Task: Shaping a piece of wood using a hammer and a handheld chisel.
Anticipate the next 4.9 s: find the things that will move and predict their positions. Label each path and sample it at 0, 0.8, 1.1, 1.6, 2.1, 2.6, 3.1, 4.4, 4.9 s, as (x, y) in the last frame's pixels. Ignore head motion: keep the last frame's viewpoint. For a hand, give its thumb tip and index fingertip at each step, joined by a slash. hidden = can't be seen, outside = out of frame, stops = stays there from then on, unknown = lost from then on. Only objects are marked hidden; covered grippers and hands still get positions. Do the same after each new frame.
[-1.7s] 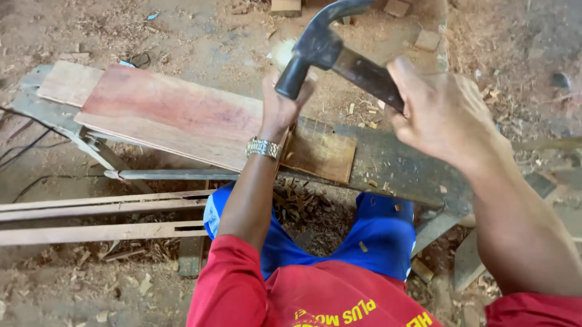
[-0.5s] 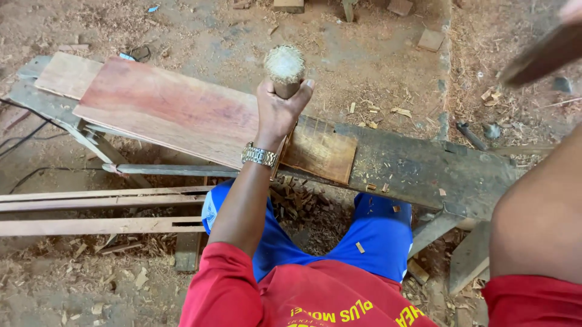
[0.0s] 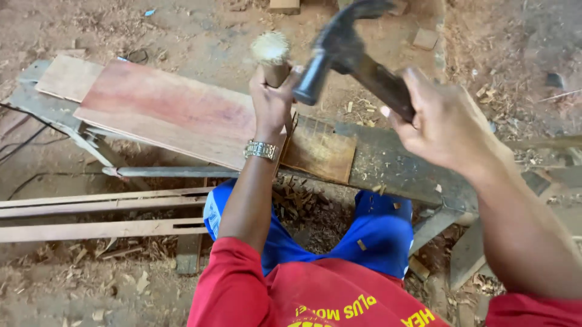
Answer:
claw hammer: (368, 73) (452, 39) (422, 75) (385, 120) (359, 136) (389, 121) (445, 70) (419, 86) (511, 79)
wooden-handled chisel: (276, 71) (287, 88) (289, 89) (286, 91) (287, 84) (297, 69) (299, 81) (276, 86) (288, 92)
left hand: (304, 77)/(296, 75) (312, 87)/(301, 85) (313, 88)/(301, 83) (309, 92)/(298, 83) (314, 83)/(307, 78) (326, 71)/(317, 71) (321, 85)/(314, 66) (304, 85)/(295, 85) (315, 91)/(306, 88)
right hand: (398, 115)/(403, 102) (443, 80)/(463, 64) (432, 97)/(437, 95) (367, 151)/(378, 140) (350, 158)/(359, 154) (380, 145)/(388, 140) (412, 106)/(436, 90) (406, 121)/(429, 113) (405, 105)/(420, 91)

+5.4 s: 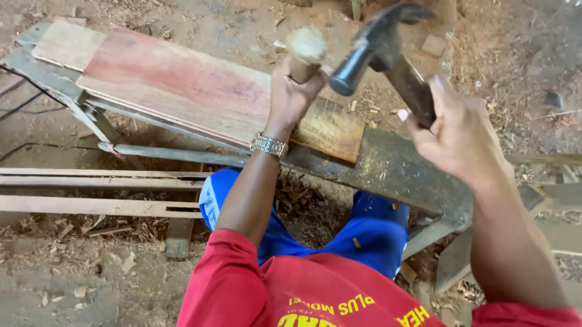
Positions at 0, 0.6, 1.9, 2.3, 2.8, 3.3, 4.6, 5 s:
claw hammer: (402, 77) (469, 104) (446, 211) (441, 220) (417, 214) (403, 206) (423, 203) (416, 195)
wooden-handled chisel: (303, 68) (315, 91) (373, 167) (362, 153) (360, 154) (356, 148) (363, 139) (361, 134)
left hand: (326, 86)/(320, 75) (340, 95)/(324, 93) (397, 186)/(407, 158) (384, 170)/(390, 151) (381, 166)/(387, 150) (384, 159)/(387, 144) (389, 150)/(389, 133) (387, 148)/(387, 131)
right hand: (412, 123)/(425, 105) (429, 130)/(449, 124) (416, 210)/(423, 207) (409, 220)/(411, 219) (388, 211)/(395, 206) (383, 213)/(389, 208) (396, 201)/(404, 194) (389, 194)/(397, 189)

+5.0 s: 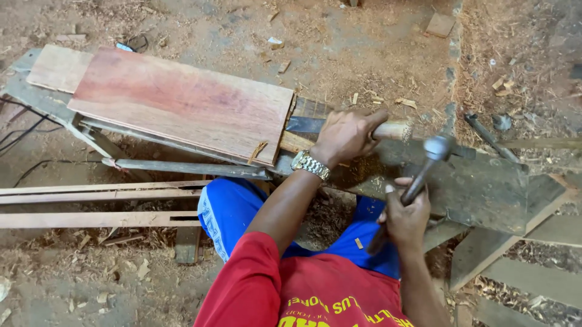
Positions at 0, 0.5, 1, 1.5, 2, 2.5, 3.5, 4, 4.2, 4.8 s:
claw hammer: (413, 189) (417, 197) (450, 196) (422, 173) (421, 193) (443, 193) (399, 185) (455, 192) (481, 179) (456, 171)
wooden-handled chisel: (350, 128) (362, 139) (356, 119) (352, 113) (352, 125) (358, 109) (350, 102) (356, 110) (357, 109) (320, 33)
left hand: (379, 141)/(378, 123) (389, 153)/(394, 135) (390, 130)/(392, 111) (385, 125)/(379, 110) (382, 145)/(386, 124) (391, 120)/(394, 103) (384, 111)/(384, 89) (391, 119)/(394, 100) (388, 119)/(392, 98) (353, 41)/(342, 27)
right hand: (384, 189)/(394, 184) (390, 201)/(399, 196) (416, 194)/(426, 189) (391, 179)/(400, 171) (397, 194)/(408, 188) (414, 194)/(426, 187) (377, 195)/(385, 188) (421, 192)/(431, 184) (431, 175)/(440, 168) (424, 178)/(435, 167)

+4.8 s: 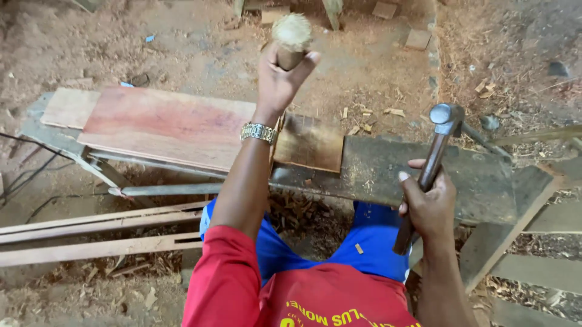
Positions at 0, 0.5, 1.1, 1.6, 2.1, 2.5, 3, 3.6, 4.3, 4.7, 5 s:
claw hammer: (431, 165) (420, 148) (452, 48) (349, 30) (339, 61) (398, 75) (377, 83) (380, 90) (379, 87) (350, 57) (328, 34)
wooden-handled chisel: (289, 57) (277, 58) (278, 62) (283, 66) (293, 76) (272, 62) (266, 75) (260, 71) (270, 80) (273, 75) (272, 74)
left hand: (318, 61)/(308, 50) (301, 55)/(292, 57) (301, 61)/(288, 54) (307, 69)/(293, 54) (311, 74)/(301, 63) (288, 52)/(279, 52) (281, 72)/(273, 76) (281, 64)/(272, 65) (293, 75)/(283, 65) stops
right hand: (402, 176)/(412, 164) (392, 169)/(402, 152) (412, 39)/outside (357, 63)/(359, 18) (364, 96)/(358, 42) (395, 112)/(405, 56) (371, 120)/(389, 74) (375, 128)/(388, 84) (373, 124)/(395, 70) unknown

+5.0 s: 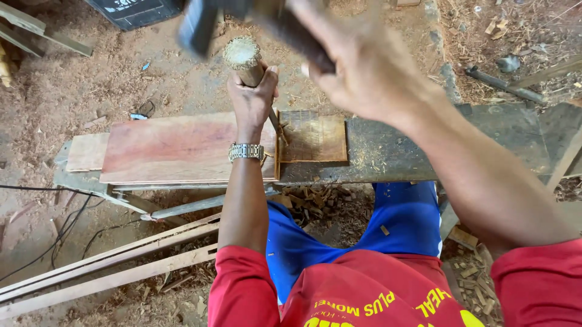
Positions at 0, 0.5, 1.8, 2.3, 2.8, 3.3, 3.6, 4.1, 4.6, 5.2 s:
claw hammer: (284, 27) (321, 25) (374, 65) (447, 129) (460, 164) (448, 140) (418, 127) (360, 100) (291, 71) (287, 75)
wooden-handled chisel: (254, 77) (254, 81) (242, 100) (325, 226) (353, 188) (280, 97) (242, 88) (258, 81) (261, 85) (255, 88)
left hand: (275, 70)/(265, 69) (276, 71)/(268, 70) (269, 94)/(264, 84) (342, 219)/(344, 196) (386, 200)/(392, 186) (315, 102)/(307, 85) (261, 71)/(257, 73) (279, 70)/(276, 75) (285, 80)/(280, 78) (276, 80)/(275, 87)
right hand: (312, 60)/(306, 22) (318, 52)/(312, 2) (374, 104)/(372, 53) (425, 149)/(440, 112) (433, 170)/(445, 164) (423, 159)/(433, 137) (398, 151)/(411, 121) (354, 139)/(366, 98) (318, 100)/(304, 43) (323, 96)/(301, 43)

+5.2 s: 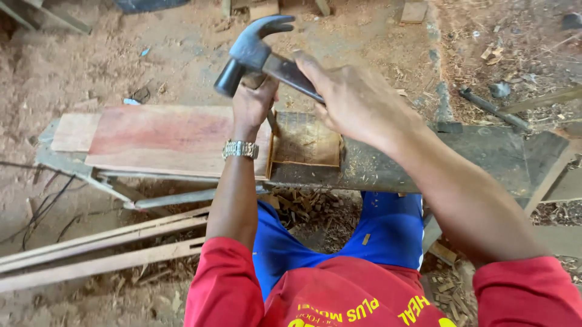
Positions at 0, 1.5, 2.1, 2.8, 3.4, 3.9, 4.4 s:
claw hammer: (289, 74) (282, 77) (284, 66) (313, 44) (302, 56) (285, 70) (281, 88)
wooden-handled chisel: (256, 84) (249, 91) (251, 90) (235, 89) (250, 104) stops
left hand: (277, 79)/(275, 85) (270, 84)/(268, 91) (265, 81)/(263, 85) (247, 75)/(247, 81) (272, 93)/(264, 94) (269, 95)/(265, 97) (271, 96)/(269, 105)
right hand: (323, 99)/(306, 44) (318, 106)/(298, 50) (313, 94)/(296, 39) (347, 88)/(327, 29) (334, 98)/(322, 26) (318, 114)/(299, 57) (319, 113)/(296, 59)

